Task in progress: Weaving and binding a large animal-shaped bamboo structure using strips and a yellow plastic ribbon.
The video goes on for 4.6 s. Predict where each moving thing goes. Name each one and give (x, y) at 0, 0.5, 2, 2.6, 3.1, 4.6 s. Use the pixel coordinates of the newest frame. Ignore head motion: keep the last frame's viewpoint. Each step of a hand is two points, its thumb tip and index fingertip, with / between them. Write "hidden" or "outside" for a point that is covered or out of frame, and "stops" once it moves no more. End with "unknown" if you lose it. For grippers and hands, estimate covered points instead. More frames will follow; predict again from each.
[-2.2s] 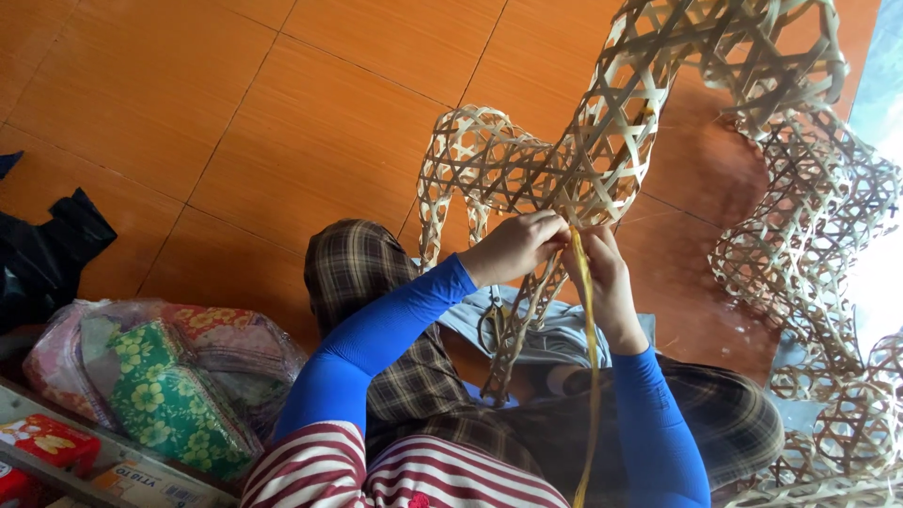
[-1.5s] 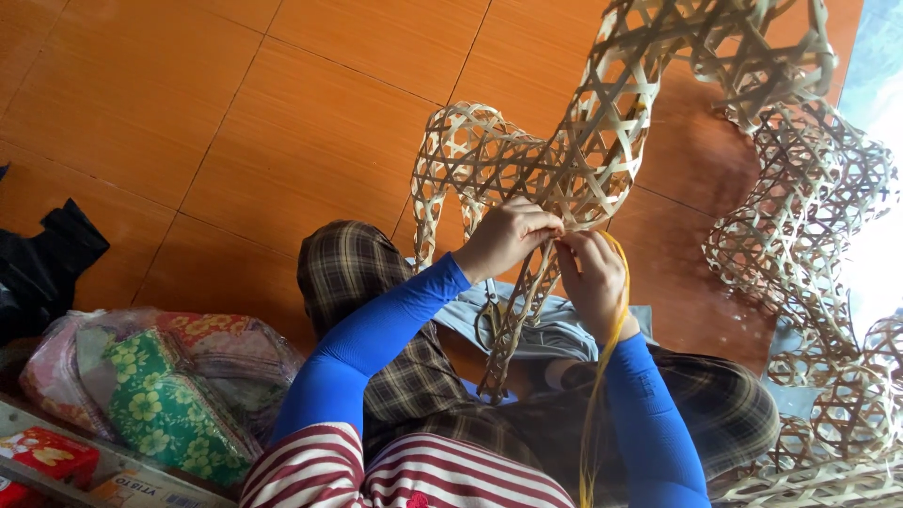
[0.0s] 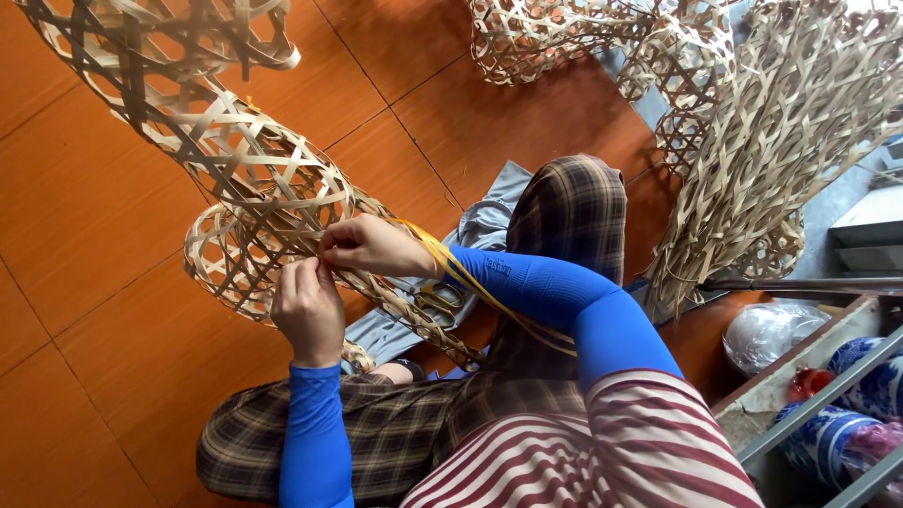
woven bamboo animal frame: (254, 176) (258, 188) (231, 204) (217, 196) (225, 176) (238, 212)
yellow plastic ribbon: (466, 279) (439, 299) (395, 327) (403, 319) (412, 318) (445, 297)
scissors with olive handles: (430, 299) hidden hidden (371, 250) (341, 248) (450, 179)
left hand: (324, 260)/(314, 260) (317, 267)/(330, 269) (289, 263)/(290, 272) (283, 259)/(292, 259) (295, 264)/(300, 265) (299, 266)/(288, 270)
right hand: (327, 259)/(321, 254) (344, 288)/(339, 279) (426, 300)/(425, 283) (365, 273)/(362, 253) (320, 272)/(326, 257) (336, 238)/(327, 225)

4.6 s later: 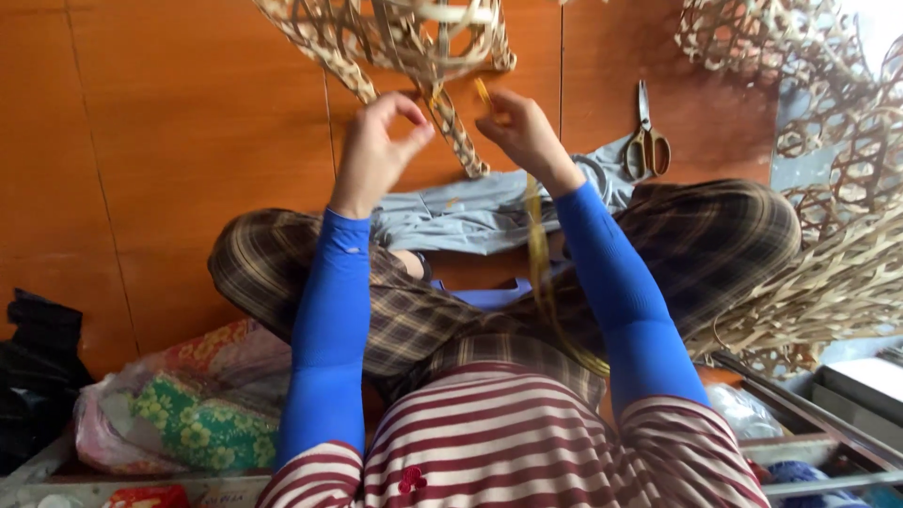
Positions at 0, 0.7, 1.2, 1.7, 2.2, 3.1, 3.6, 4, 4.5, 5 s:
woven bamboo animal frame: (416, 31) (418, 21) outside outside outside outside outside outside outside outside
yellow plastic ribbon: (538, 247) (526, 254) (518, 238) (519, 224) (558, 246) (556, 346) (554, 339) (566, 322) (528, 215) (552, 219)
left hand: (436, 130)/(423, 128) (443, 66)/(398, 57) (418, 24)/outside (432, 14)/outside (441, 5)/outside (448, 24)/(461, 5) (446, 24)/(458, 13) (445, 30)/(461, 13) (445, 33)/(425, 9) (441, 28)/outside
right hand: (473, 123)/(471, 102) (456, 125)/(470, 108) (452, 123)/(462, 106) (455, 125)/(461, 104) (514, 88)/(494, 85) (465, 13)/outside (453, 8)/outside (434, 19)/(428, 18) (434, 5)/(427, 14) (437, 8)/(433, 23)

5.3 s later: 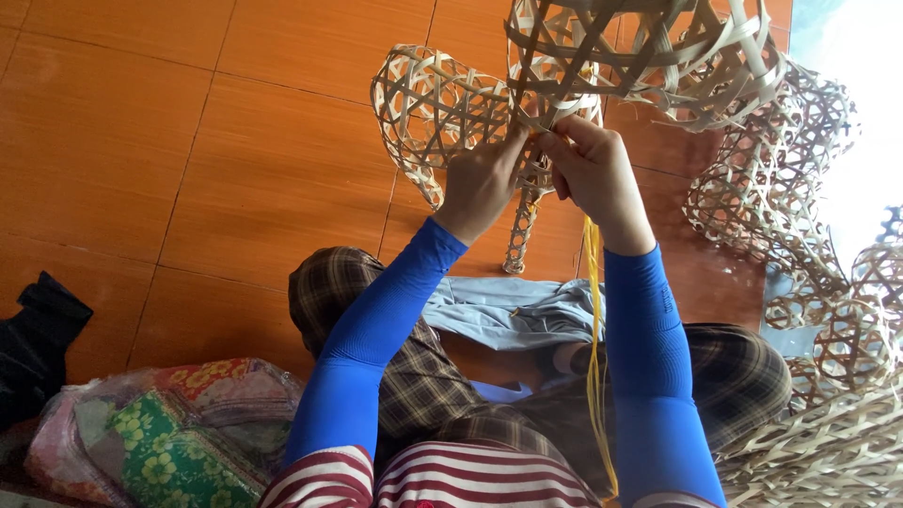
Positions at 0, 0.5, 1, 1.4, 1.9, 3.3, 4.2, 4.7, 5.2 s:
woven bamboo animal frame: (543, 96) (542, 98) (542, 76) (573, 77) (569, 81) (539, 95) (542, 114) (554, 128) (552, 126)
yellow plastic ribbon: (594, 303) (597, 296) (591, 372) (606, 372) (531, 308) (509, 310) (565, 335) (559, 314) (614, 308)
left hand: (522, 150)/(523, 111) (532, 154)/(523, 155) (532, 174)/(529, 175) (543, 168)/(541, 156) (534, 175)/(528, 164) (516, 177)/(497, 177) (537, 198)/(531, 193) (551, 201)/(547, 190) (538, 193)/(549, 182)
right hand: (544, 137)/(538, 145) (547, 147)/(535, 130) (516, 161)/(527, 123) (519, 209)/(542, 147) (550, 193)/(553, 176) (566, 157)/(577, 152) (537, 202)/(543, 181) (548, 229)/(552, 222) (559, 202)/(564, 178)

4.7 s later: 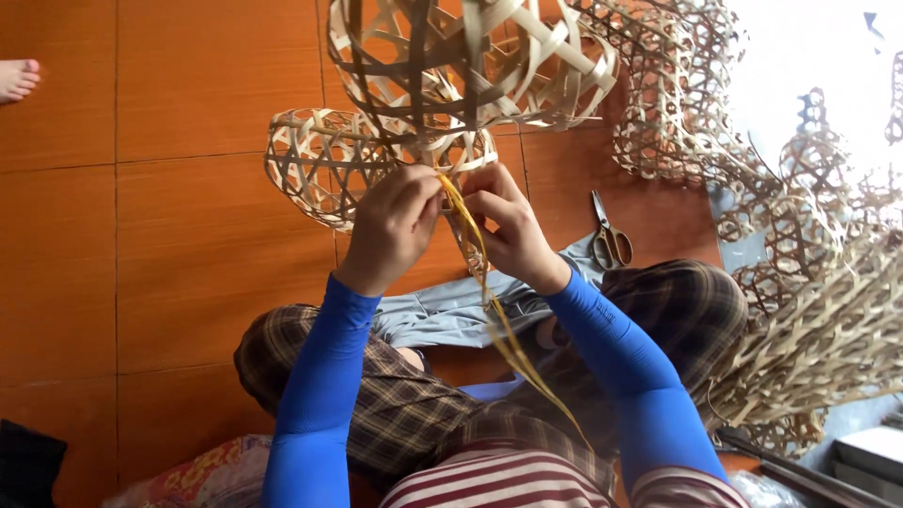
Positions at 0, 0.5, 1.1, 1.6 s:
yellow plastic ribbon: (490, 296) (535, 273) (536, 267) (569, 270)
left hand: (447, 194)/(437, 185) (433, 190)/(437, 177) (430, 178)/(408, 152) (436, 178)/(425, 172)
right hand: (455, 220)/(455, 213) (456, 193)/(446, 170) (441, 180)/(432, 159) (448, 179)/(437, 168)

